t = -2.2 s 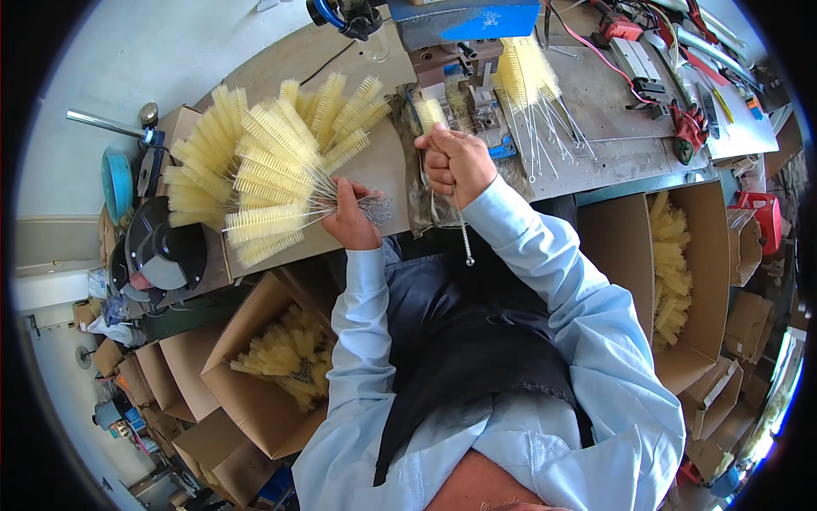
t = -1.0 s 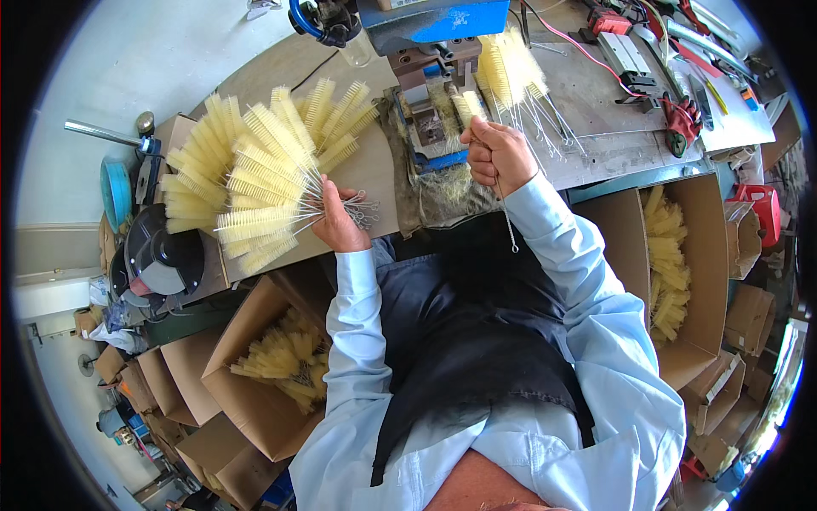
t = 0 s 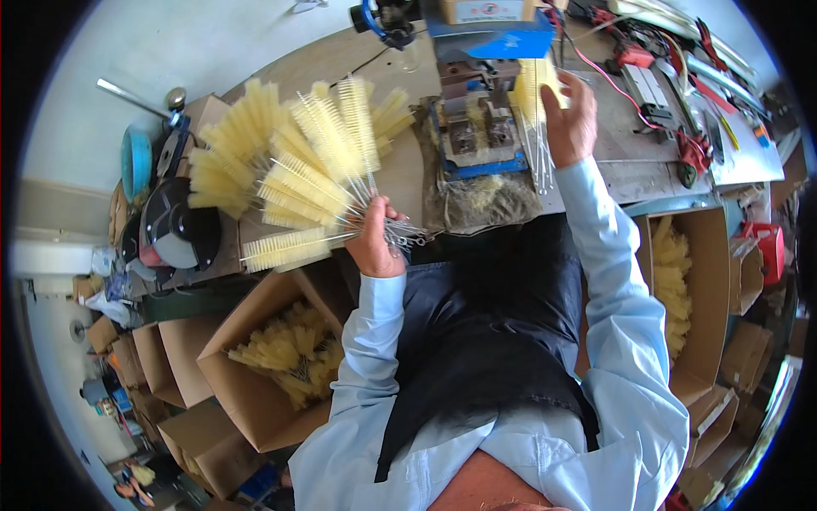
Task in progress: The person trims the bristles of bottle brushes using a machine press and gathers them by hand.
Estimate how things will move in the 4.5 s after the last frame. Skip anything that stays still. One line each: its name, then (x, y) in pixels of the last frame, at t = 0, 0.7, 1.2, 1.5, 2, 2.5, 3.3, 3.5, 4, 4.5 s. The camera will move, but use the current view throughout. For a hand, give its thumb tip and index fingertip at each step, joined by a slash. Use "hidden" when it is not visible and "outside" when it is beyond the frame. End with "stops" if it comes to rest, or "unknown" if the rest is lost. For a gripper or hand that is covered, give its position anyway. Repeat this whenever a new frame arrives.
bundle of yellow bottle brushes: (322, 185) (353, 231) (306, 223) (303, 179) (309, 180) (310, 178) (316, 174) (331, 168) (396, 193) (346, 266)
yellow bottle brush: hidden (443, 181) (465, 156) (446, 150) (469, 169) (509, 153) (545, 130) (552, 115) hidden hidden
left hand: (379, 200)/(378, 198) (414, 249)/(420, 243) (370, 227)/(372, 224) (368, 184)/(368, 182) (363, 183)/(364, 179) (363, 182)/(365, 181) (372, 175)/(388, 186) (385, 178)/(385, 178) (453, 215)/(429, 197) (420, 269)/(426, 262)
right hand: (546, 89)/(559, 82) (445, 163)/(430, 179) (469, 125)/(453, 142) (476, 114)/(445, 136) (471, 152)/(460, 167) (509, 132)/(500, 145) (548, 128)/(543, 133) (571, 87)/(565, 87) (457, 152)/(444, 150) (459, 161)/(451, 181)

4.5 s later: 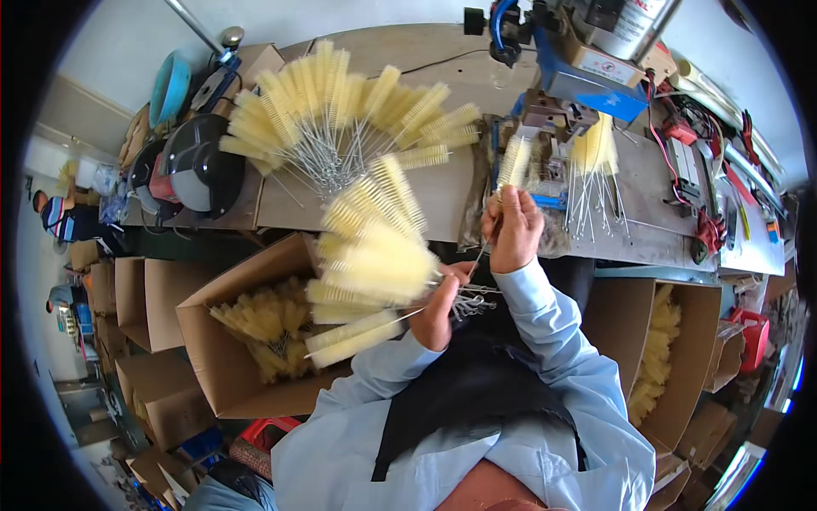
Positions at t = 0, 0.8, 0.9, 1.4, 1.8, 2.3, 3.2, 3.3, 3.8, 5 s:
bundle of yellow bottle brushes: (377, 255) (335, 219) (350, 201) (360, 158) (360, 156) (361, 157) (360, 158) (359, 158) (362, 156) (359, 234)
yellow bottle brush: (507, 189) (519, 195) (521, 188) (501, 138) (498, 131) (483, 148) (557, 188) (557, 187) (559, 189) hidden
left hand: (450, 277)/(457, 272) (395, 238)/(406, 236) (405, 222)/(413, 223) (408, 173)/(409, 179) (406, 173)/(407, 178) (404, 173)/(405, 181) (405, 174)/(409, 184) (404, 175)/(409, 184) (409, 180)/(412, 183) (425, 260)/(422, 252)
right hand: (512, 185)/(499, 201) (527, 189)/(519, 204) (526, 179)/(518, 192) (542, 148)/(506, 160) (520, 134)/(489, 134) (490, 142)/(479, 138) (563, 173)/(553, 185) (562, 174)/(551, 186) (564, 175)/(554, 187) (521, 170)/(499, 181)

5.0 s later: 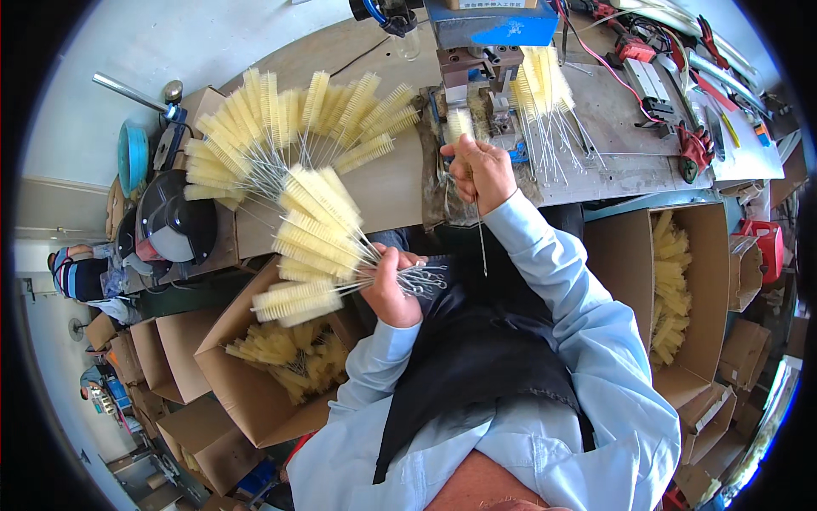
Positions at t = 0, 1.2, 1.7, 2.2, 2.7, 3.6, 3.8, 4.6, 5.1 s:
bundle of yellow bottle brushes: (322, 243) (301, 179) (305, 175) (308, 165) (334, 177) (328, 193) (326, 181) (308, 172) (312, 170)
yellow bottle brush: (468, 157) (493, 147) (508, 142) (543, 88) hidden hidden hidden hidden hidden
yellow bottle brush: hidden hidden hidden hidden (383, 166) (467, 152) (461, 145) (467, 152) (507, 140)
left hand: (391, 250)/(388, 243) (362, 178)/(356, 176) (360, 175)/(356, 173) (338, 177)/(354, 161) (393, 201)/(396, 195) (389, 205)/(389, 200) (386, 192)/(385, 186) (359, 172)/(362, 176) (361, 170)/(360, 174)
right hand: (465, 134)/(447, 151) (490, 134)/(480, 156) (505, 118)/(498, 136) (540, 79)/(533, 97) (435, 158)/(441, 149) (471, 133)/(458, 149) (469, 119)/(454, 138) (470, 138)/(450, 157) (508, 120)/(495, 137)

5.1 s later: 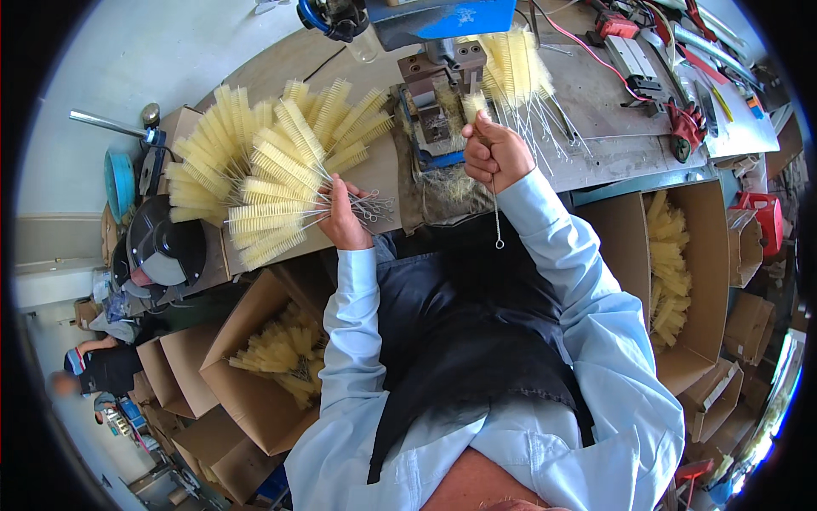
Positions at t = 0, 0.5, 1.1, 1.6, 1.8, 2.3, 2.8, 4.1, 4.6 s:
bundle of yellow bottle brushes: (287, 184) (285, 186) (305, 185) (342, 201) (292, 233) (303, 178) (301, 183) (316, 181) (312, 184)
yellow bottle brush: hidden hidden hidden (422, 145) (445, 148) (432, 119) (434, 147) (487, 134) (477, 132)
left hand: (336, 179)/(336, 182) (341, 184)/(339, 171) (379, 193)/(370, 189) (413, 217)/(419, 223) (347, 223)/(360, 226) (350, 182)/(355, 178) (354, 189)/(350, 181) (365, 192)/(360, 185) (363, 195)/(357, 189)
right hand: (482, 113)/(469, 132) (485, 111)/(473, 131) (524, 66)/(535, 59) (406, 153)/(415, 164) (440, 135)/(425, 160) (453, 90)/(416, 129) (432, 136)/(420, 158) (492, 109)/(476, 129) (483, 118)/(477, 131)

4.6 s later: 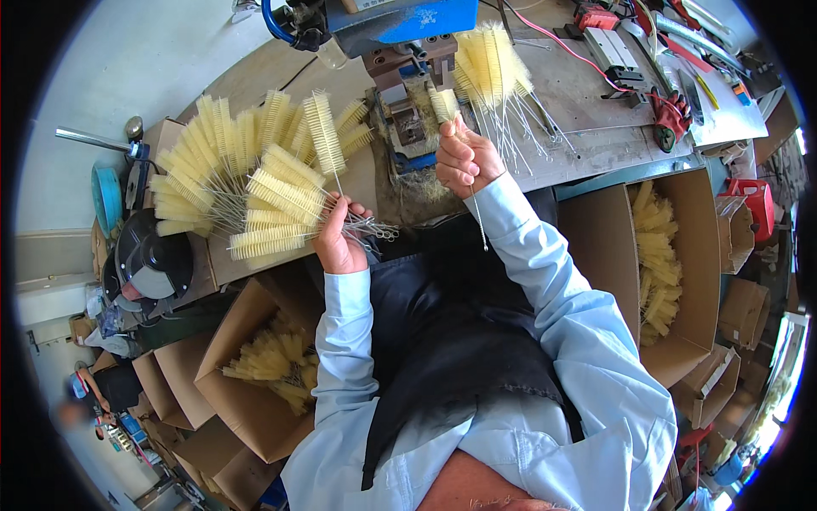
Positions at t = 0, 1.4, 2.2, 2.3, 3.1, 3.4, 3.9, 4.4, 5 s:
bundle of yellow bottle brushes: (291, 192) (320, 213) (276, 225) (266, 230) (285, 189) (287, 190) (291, 187) (194, 229) (289, 188)
yellow bottle brush: hidden (397, 142) (381, 109) (374, 95) (413, 143) (453, 136) (459, 131) (473, 130) (462, 135)
left hand: (342, 200)/(336, 194) (376, 219)/(379, 217) (326, 206)/(327, 204) (325, 204)/(329, 205) (337, 193)/(346, 194) (338, 193)/(341, 189) (339, 190)/(341, 190) (239, 215)/(243, 217) (344, 194)/(345, 189)
right hand: (459, 116)/(453, 130) (386, 153)/(377, 158) (431, 103)/(398, 136) (425, 96)/(386, 134) (415, 129)/(405, 154) (457, 128)/(441, 149) (463, 116)/(447, 137) (475, 122)/(470, 134) (464, 122)/(468, 134)

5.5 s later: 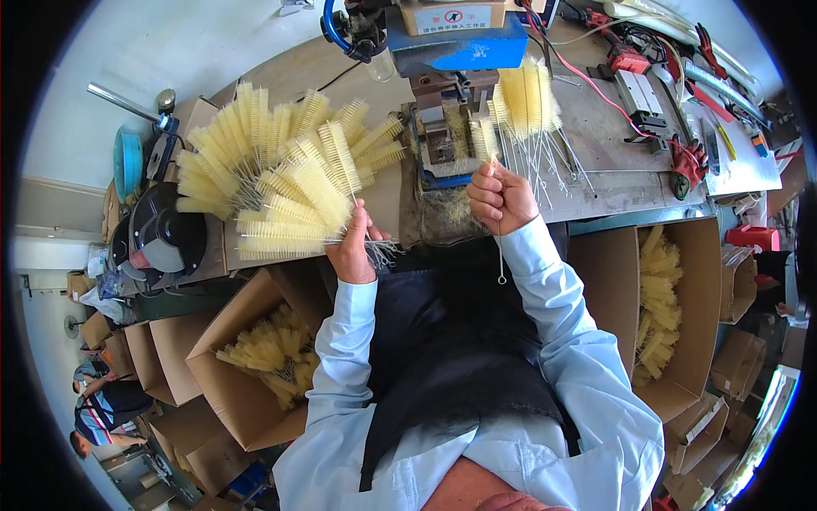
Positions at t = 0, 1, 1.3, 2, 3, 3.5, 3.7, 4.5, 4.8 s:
bundle of yellow bottle brushes: (310, 198) (352, 231) (315, 266) (316, 180) (314, 184) (326, 262) (364, 298) (298, 251) (294, 222)
yellow bottle brush: hidden (408, 192) (444, 170) (392, 135) (392, 126) (435, 151) (487, 179) (480, 158) (482, 161)
left hand: (359, 209)/(361, 202) (415, 253)/(415, 245) (376, 266)/(379, 260) (357, 191)/(364, 190) (363, 196)/(367, 195) (370, 248)/(371, 253) (358, 273)/(362, 280) (348, 248)/(346, 239) (349, 219)/(344, 210)
right hand: (491, 157)/(492, 172) (403, 198)/(406, 203) (442, 158)/(427, 175) (427, 125)/(406, 146) (402, 112)/(387, 118) (471, 134)/(451, 135) (516, 155)/(493, 150) (482, 141)/(472, 153) (481, 138)/(473, 150)

